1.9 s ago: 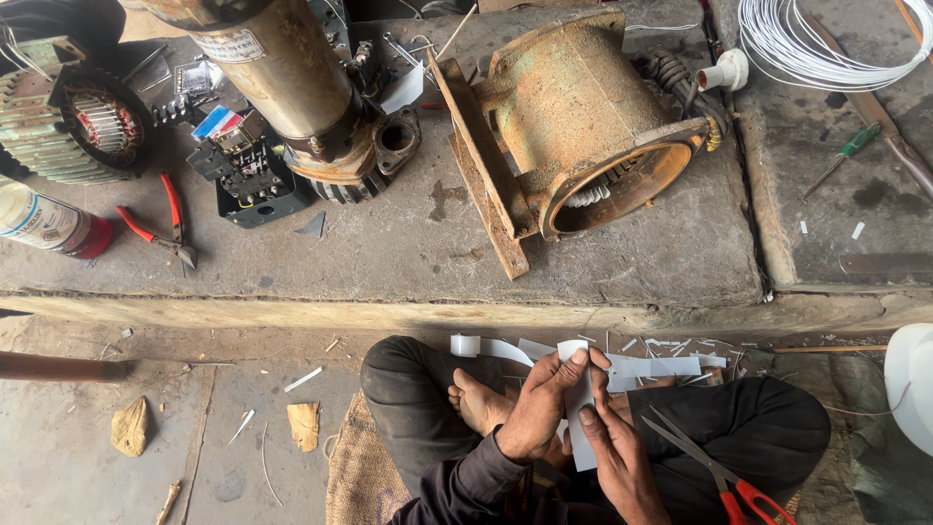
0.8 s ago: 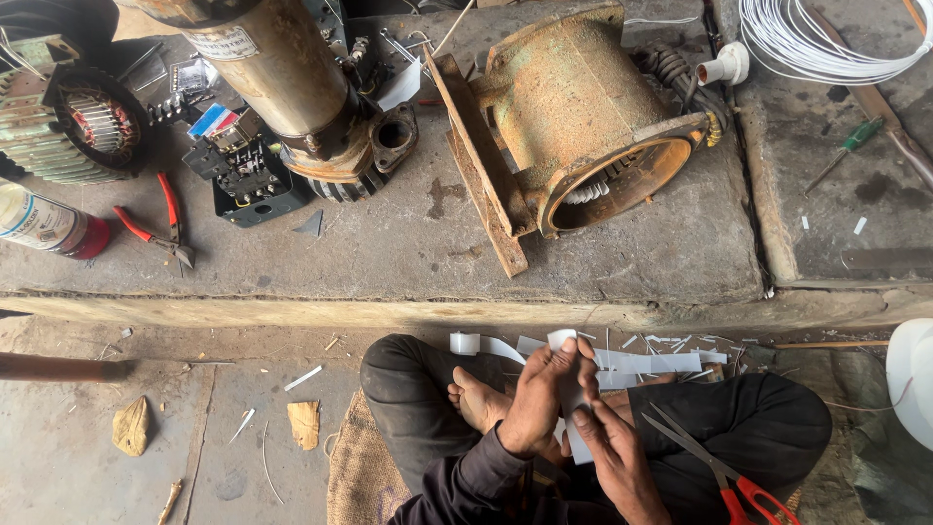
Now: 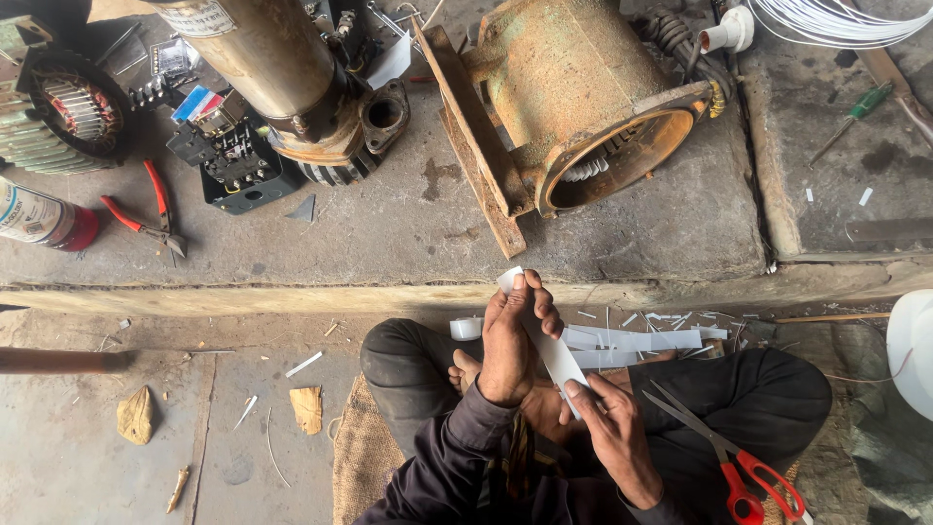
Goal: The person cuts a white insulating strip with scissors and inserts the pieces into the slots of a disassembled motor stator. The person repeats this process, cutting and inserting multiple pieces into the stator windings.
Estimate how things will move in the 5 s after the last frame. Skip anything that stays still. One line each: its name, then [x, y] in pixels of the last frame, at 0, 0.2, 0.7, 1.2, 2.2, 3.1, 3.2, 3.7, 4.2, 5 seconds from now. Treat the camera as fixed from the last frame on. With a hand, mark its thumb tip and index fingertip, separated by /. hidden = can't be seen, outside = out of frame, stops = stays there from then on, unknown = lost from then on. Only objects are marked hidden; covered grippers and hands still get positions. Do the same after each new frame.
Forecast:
red-handled scissors: [725, 449] [725, 449] [725, 449] [725, 449] [730, 454] [578, 406] [576, 401] stops
coiled white insulating strip: [468, 330] [466, 329] [464, 329] [480, 326] [487, 321] stops
white insulating piece: [551, 350] [546, 340] [551, 343] [565, 364] [558, 341] [555, 354] [556, 355] stops
left hand: [515, 279]/[537, 285] [514, 278]/[538, 285] [513, 286]/[523, 267] [557, 372]/[565, 354] [536, 345]/[540, 338] [544, 354]/[544, 343] [546, 353]/[544, 344] [550, 358]/[550, 345] stops
right hand: [570, 387]/[561, 396] [571, 384]/[558, 385] [577, 385]/[566, 393] [580, 397]/[569, 379] [710, 487]/[741, 423] [592, 460]/[566, 400] [596, 457]/[567, 398] [606, 445]/[573, 407] [603, 455]/[581, 406] [625, 453]/[591, 413]

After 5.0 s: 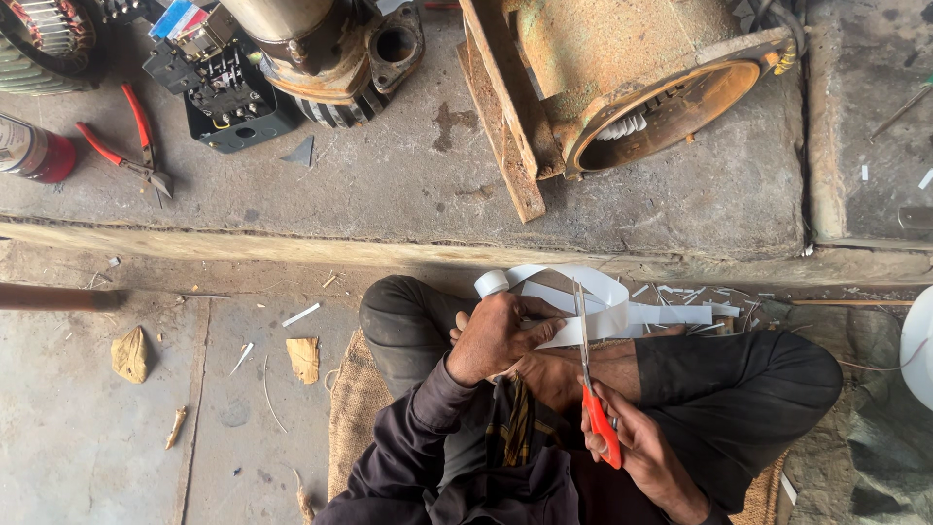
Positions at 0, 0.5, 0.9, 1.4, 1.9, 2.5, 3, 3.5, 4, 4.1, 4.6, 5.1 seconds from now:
red-handled scissors: [588, 385] [629, 378] [730, 444] [667, 371] stops
coiled white insulating strip: [493, 283] [505, 290] [519, 288] [519, 288] [507, 291] stops
white insulating piece: [564, 331] [558, 332] [528, 315] [513, 308] [514, 319] [567, 385] [593, 361] [593, 370] [651, 231] [667, 182] [673, 156] [685, 160]
left hand: [561, 330]/[558, 317] [550, 326]/[554, 314] [522, 312]/[524, 305] [511, 310]/[503, 300] [497, 302]/[489, 296] [561, 354]/[558, 326] [571, 372]/[577, 336] [568, 372]/[572, 348] [524, 241]/[527, 236] [478, 177]/[482, 174] [491, 176]/[482, 156] [492, 177]/[485, 156]
right hand: [622, 424]/[590, 381] [621, 420]/[626, 376] [734, 483]/[741, 449] [668, 432]/[681, 398] [607, 395]/[586, 362] [581, 362]/[580, 347] [583, 371]/[590, 362] [585, 374]/[599, 349] [658, 251]/[668, 231] [667, 192]/[676, 174] [657, 140]/[666, 123] [668, 163]/[691, 138]

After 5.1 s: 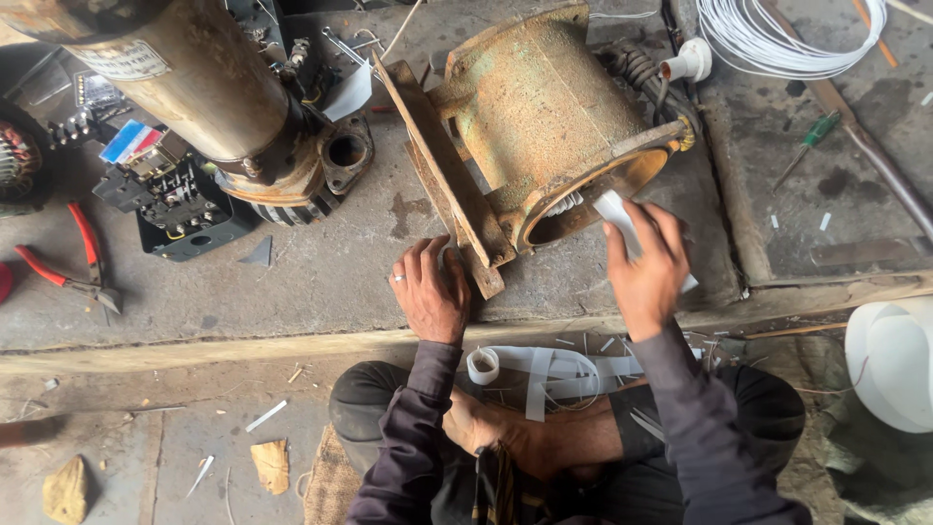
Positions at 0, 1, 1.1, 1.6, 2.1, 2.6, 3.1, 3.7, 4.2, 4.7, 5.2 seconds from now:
white insulating piece: [624, 222] [609, 216] [609, 215] [607, 214] [599, 206] [597, 205] [599, 207] [593, 215] [584, 216] [588, 225] [585, 216]
right hand: [610, 225]/[625, 203] [596, 209]/[600, 196] [594, 207]/[599, 195] [589, 204]/[595, 191] [584, 203]/[596, 183] [596, 218]/[607, 198] [598, 227]/[612, 203] [595, 239]/[606, 211] [586, 231]/[591, 207] [594, 247]/[601, 223] [585, 227]/[592, 201]

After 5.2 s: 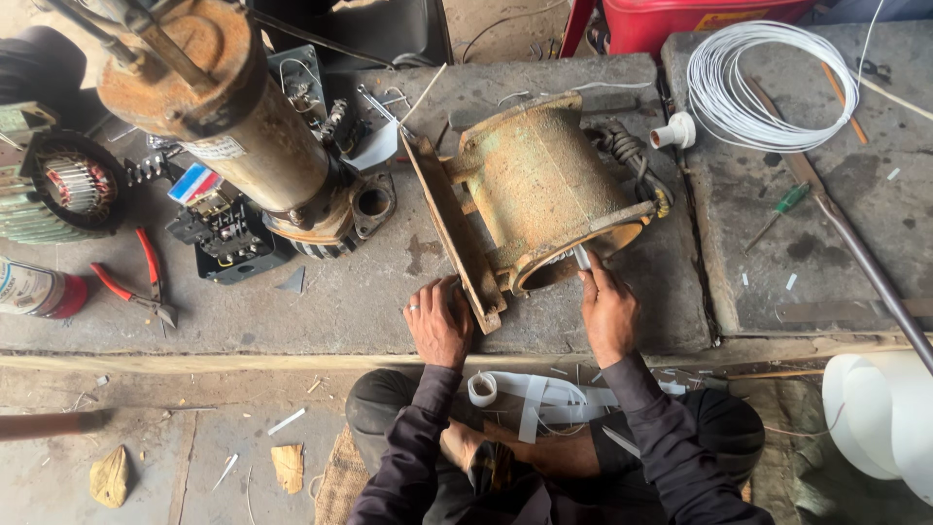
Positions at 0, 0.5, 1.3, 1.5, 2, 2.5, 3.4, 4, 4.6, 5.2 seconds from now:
right hand: [581, 268]/[588, 245] [593, 263]/[599, 254] [591, 266]/[583, 249] [594, 266]/[586, 252] [583, 256]/[587, 246] [580, 254]/[584, 244] [584, 246]/[588, 234] stops

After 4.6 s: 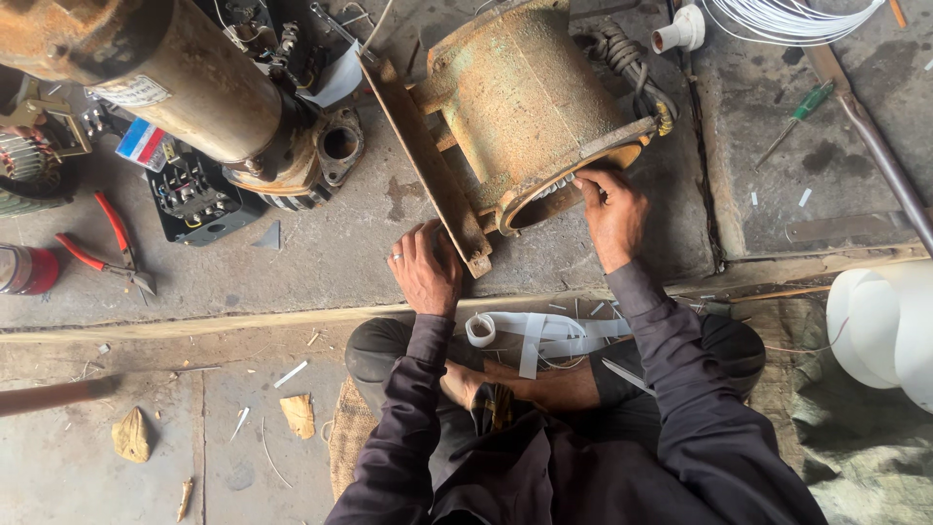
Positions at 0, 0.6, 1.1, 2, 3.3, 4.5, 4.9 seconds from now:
white insulating piece: [531, 346] [531, 346] [531, 346] [531, 346] [554, 349] [566, 362] [568, 357]
left hand: [443, 233]/[435, 216] [445, 233]/[437, 216] [446, 234]/[438, 215] [447, 235]/[439, 216] [568, 371]/[555, 329] [550, 374]/[553, 343] [542, 366]/[547, 343]
right hand: [577, 176]/[580, 171] [574, 174]/[578, 169] [571, 173]/[579, 169] [595, 288]/[595, 275] [577, 354]/[581, 353] [562, 373]/[570, 342] [566, 369]/[575, 338]

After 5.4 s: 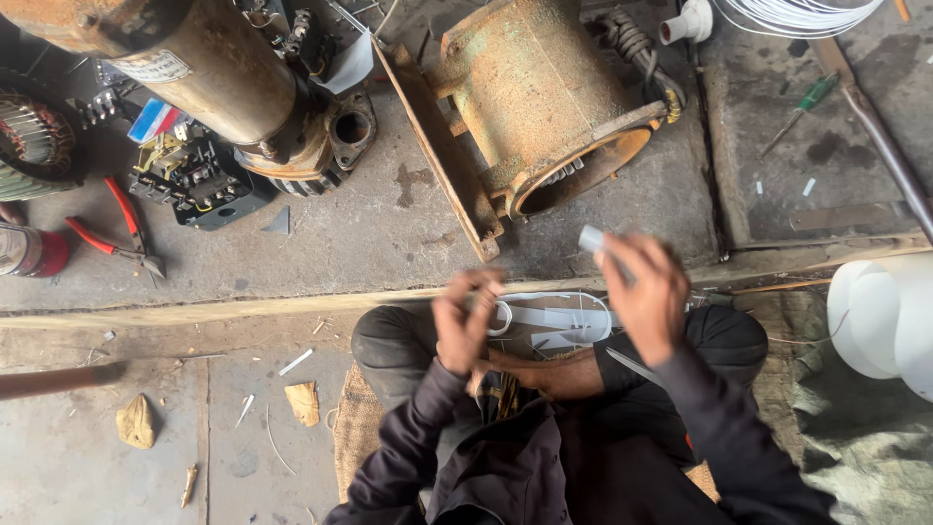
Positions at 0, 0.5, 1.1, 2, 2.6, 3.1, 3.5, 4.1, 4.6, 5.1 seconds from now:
white insulating piece: [598, 244] [604, 173] [604, 171] [593, 170] [596, 167] [608, 177] [596, 163] stops
left hand: [498, 287]/[498, 280] [448, 227]/[443, 220] stops
right hand: [601, 255]/[606, 238] [596, 167]/[602, 154] [598, 162]/[602, 151] [580, 166]/[595, 143] [589, 169]/[598, 141] [611, 197]/[621, 173] [591, 157]/[596, 136] [610, 190]/[616, 172] [598, 168]/[599, 150] [605, 168]/[608, 158]

